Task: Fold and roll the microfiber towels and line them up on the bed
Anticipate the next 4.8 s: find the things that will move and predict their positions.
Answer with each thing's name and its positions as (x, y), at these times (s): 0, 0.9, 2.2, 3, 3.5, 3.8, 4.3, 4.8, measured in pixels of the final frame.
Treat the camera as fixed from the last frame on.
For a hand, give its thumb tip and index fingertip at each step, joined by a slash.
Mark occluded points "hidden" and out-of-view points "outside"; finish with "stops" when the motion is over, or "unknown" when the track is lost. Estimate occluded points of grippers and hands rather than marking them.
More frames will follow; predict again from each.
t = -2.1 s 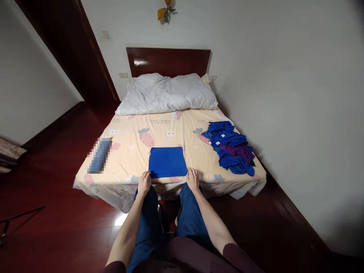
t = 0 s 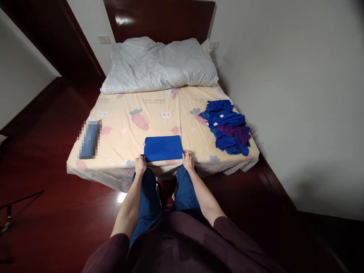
blue microfiber towel: (163, 149) (163, 148) (163, 152) (163, 151) (164, 152) (163, 155) stops

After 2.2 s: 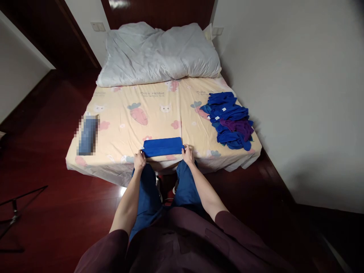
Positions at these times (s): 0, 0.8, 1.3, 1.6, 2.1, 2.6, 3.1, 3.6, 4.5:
blue microfiber towel: (163, 147) (163, 147) (164, 147) (163, 151) (163, 152) (164, 151) (161, 151) (162, 153) (135, 143)
left hand: (143, 153)/(143, 150) (148, 158)/(148, 148) (144, 155)/(146, 149) (143, 153)/(143, 149) (143, 152)/(142, 151) (148, 154)/(148, 146) (148, 158)/(145, 151) (151, 152)/(149, 158) (125, 136)/(122, 136)
right hand: (183, 149)/(183, 145) (180, 153)/(179, 146) (184, 151)/(181, 146) (183, 148)/(183, 145) (182, 148)/(182, 145) (179, 150)/(178, 143) (179, 150)/(176, 146) (179, 152)/(176, 147) (145, 155)/(143, 151)

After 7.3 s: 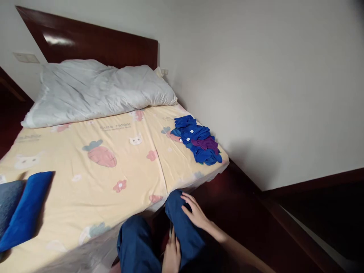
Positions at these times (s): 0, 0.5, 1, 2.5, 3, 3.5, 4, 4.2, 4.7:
blue microfiber towel: (197, 133) (192, 139) (187, 146) (178, 228) outside outside (151, 248) (151, 235) (156, 236)

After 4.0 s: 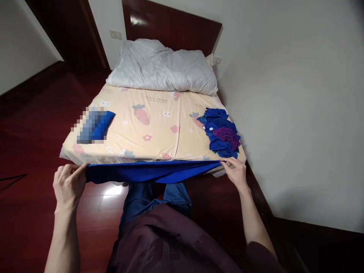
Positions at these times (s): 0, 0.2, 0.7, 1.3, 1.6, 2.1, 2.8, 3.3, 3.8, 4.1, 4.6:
blue microfiber towel: (155, 171) (157, 165) (160, 167) (158, 165) (159, 159) (159, 162) (161, 113) (157, 134) (157, 138) (157, 137) (157, 134)
left hand: (84, 168)/(88, 164) (87, 162)/(90, 157) (92, 166)/(95, 163) (87, 158)/(92, 156) (88, 148)/(91, 147) (93, 150)/(95, 151) (102, 111)/(108, 107) (120, 147)/(123, 147) (117, 154)/(122, 151) (125, 145)/(126, 140) (151, 145)/(150, 138)
right hand: (222, 161)/(219, 160) (225, 156)/(223, 155) (227, 159)/(225, 159) (228, 155)/(227, 153) (231, 152)/(230, 151) (229, 153)/(229, 153) (212, 122)/(211, 120) (196, 148)/(194, 148) (198, 155)/(195, 155) (188, 145)/(186, 142) (157, 145)/(158, 138)

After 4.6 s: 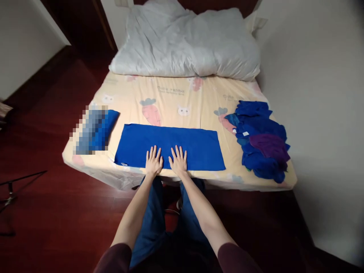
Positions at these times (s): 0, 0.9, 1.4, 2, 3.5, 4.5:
left hand: (162, 160)/(161, 149) (131, 162)/(127, 152) (131, 162)/(126, 153) (169, 150)/(171, 142) (149, 154)/(147, 145) (150, 154)/(148, 144)
right hand: (170, 159)/(172, 149) (213, 160)/(218, 153) (179, 160)/(181, 151) (179, 162)/(181, 152) (173, 156)/(175, 147) (201, 136)/(202, 129)

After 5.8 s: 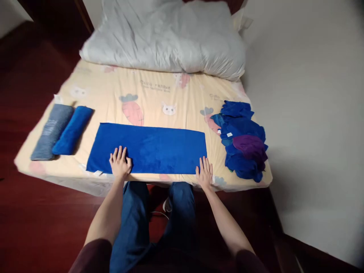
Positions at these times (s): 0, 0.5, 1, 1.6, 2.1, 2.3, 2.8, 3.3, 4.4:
left hand: (128, 157)/(126, 146) (140, 205)/(138, 191) (143, 207)/(141, 195) (158, 183)/(153, 172) (159, 176)/(152, 165) (159, 179)/(152, 166) unknown
right hand: (198, 166)/(201, 157) (177, 207)/(181, 194) stops

